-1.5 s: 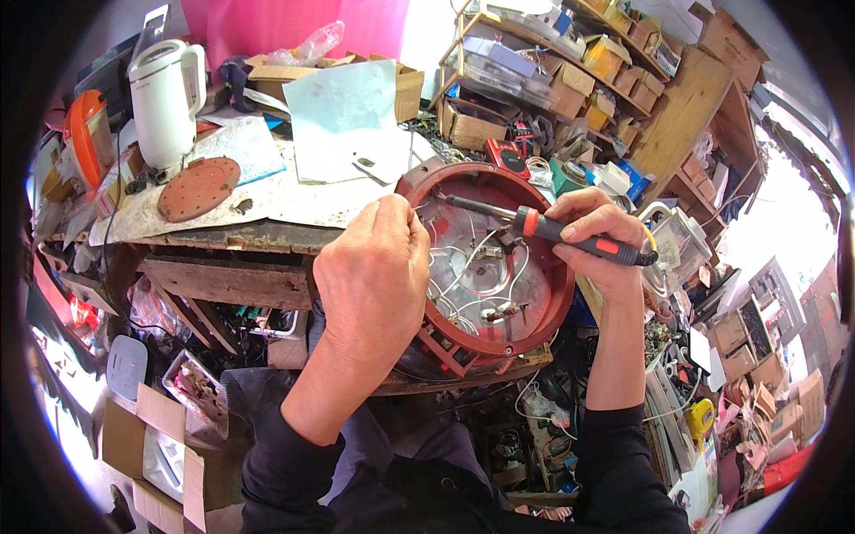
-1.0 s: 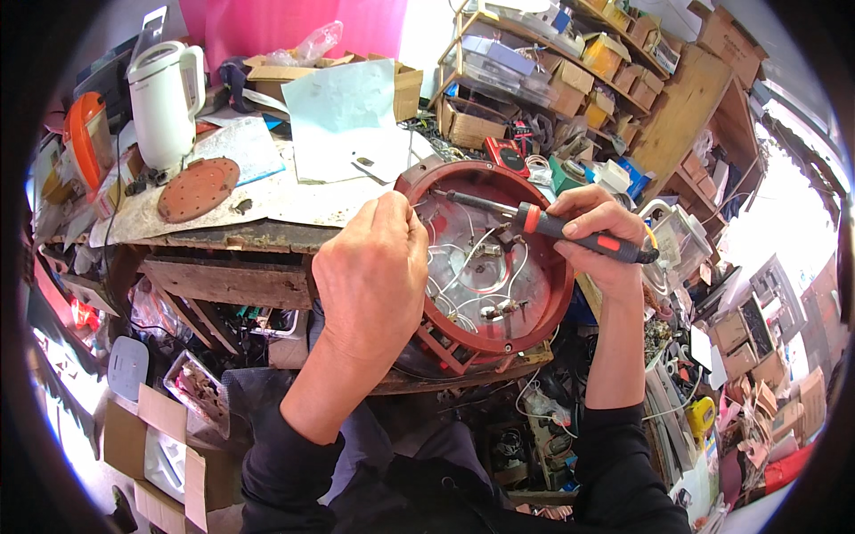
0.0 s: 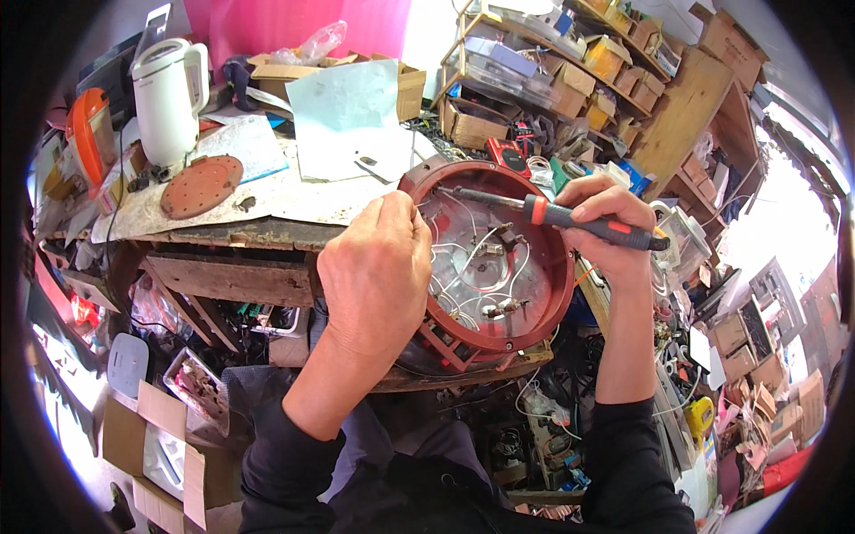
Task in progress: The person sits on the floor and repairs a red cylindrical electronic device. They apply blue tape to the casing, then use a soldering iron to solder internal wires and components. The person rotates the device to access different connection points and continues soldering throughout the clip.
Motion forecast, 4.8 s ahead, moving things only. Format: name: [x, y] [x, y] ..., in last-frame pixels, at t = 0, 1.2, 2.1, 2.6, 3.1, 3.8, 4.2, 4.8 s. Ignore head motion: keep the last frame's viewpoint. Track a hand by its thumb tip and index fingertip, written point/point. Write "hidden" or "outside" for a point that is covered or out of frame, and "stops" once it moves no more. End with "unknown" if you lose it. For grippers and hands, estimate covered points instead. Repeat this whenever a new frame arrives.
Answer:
grey and orange soldering iron: [556, 215] [544, 215] [540, 219] [538, 221] [542, 221] stops
right hand: [564, 235]/[575, 216] [566, 207]/[572, 212] [561, 214]/[567, 219] [560, 217]/[566, 219] [564, 215]/[570, 217] [557, 231]/[567, 216] [555, 234]/[569, 214] [554, 238]/[560, 217]

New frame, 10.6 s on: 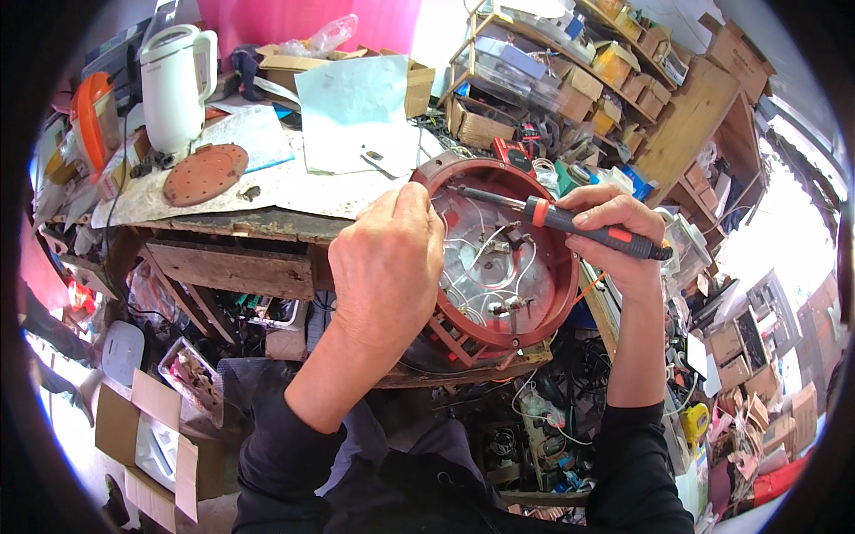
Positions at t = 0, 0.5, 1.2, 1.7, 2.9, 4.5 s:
left hand: [427, 215]/[418, 214] [426, 215]/[417, 213] [433, 208]/[422, 205] [430, 207]/[419, 208] [428, 206]/[418, 205] [415, 200]/[405, 209]

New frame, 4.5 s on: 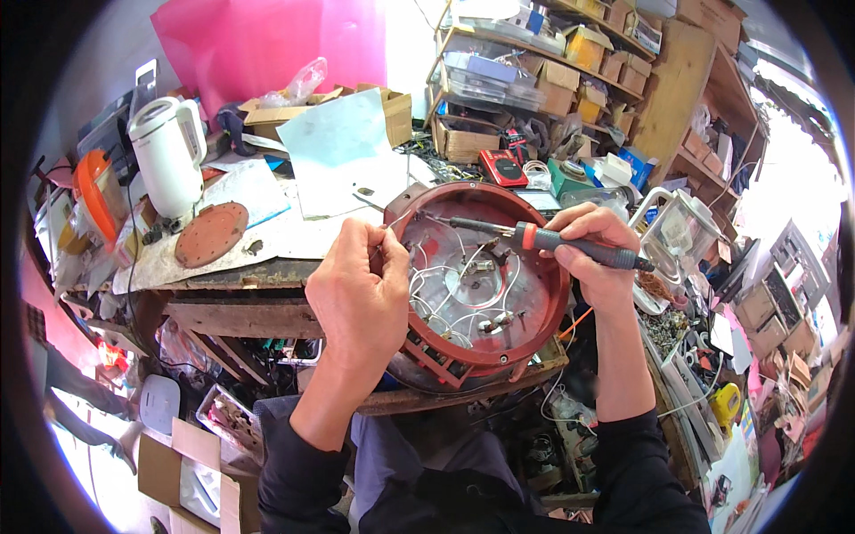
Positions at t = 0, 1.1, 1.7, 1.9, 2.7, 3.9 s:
grey and orange soldering iron: [545, 240] [530, 234] [535, 234] [527, 237] [532, 240] [551, 234]
left hand: [389, 238]/[380, 247] [392, 240]/[381, 250] [395, 236]/[384, 245] [394, 236]/[383, 245] [343, 234]/[343, 227] [333, 309]/[362, 304]
right hand: [557, 252]/[566, 232] [542, 251]/[549, 230] [545, 253]/[554, 232] [540, 253]/[548, 234] [542, 256]/[549, 236] [558, 253]/[570, 232]

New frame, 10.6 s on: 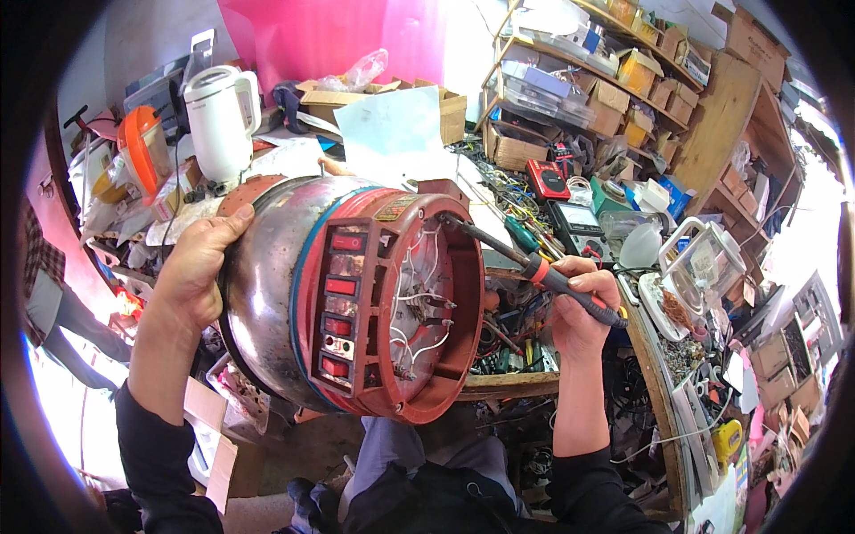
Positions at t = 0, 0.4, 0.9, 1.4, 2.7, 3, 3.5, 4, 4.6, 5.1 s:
left hand: [247, 204]/[270, 215] [247, 206]/[269, 214] [246, 204]/[268, 215] [247, 205]/[270, 216] [245, 207]/[266, 221] [246, 206]/[268, 216] [244, 215]/[266, 221] [237, 226]/[261, 235] [236, 235]/[257, 240] [239, 235]/[259, 242]
right hand: [558, 304]/[574, 284] [554, 305]/[575, 287] [557, 307]/[575, 286] [553, 307]/[573, 286] [555, 308]/[573, 289] [553, 308]/[571, 289] [548, 307]/[566, 287] [546, 311]/[563, 293] [543, 300]/[559, 279] [542, 294]/[558, 275]

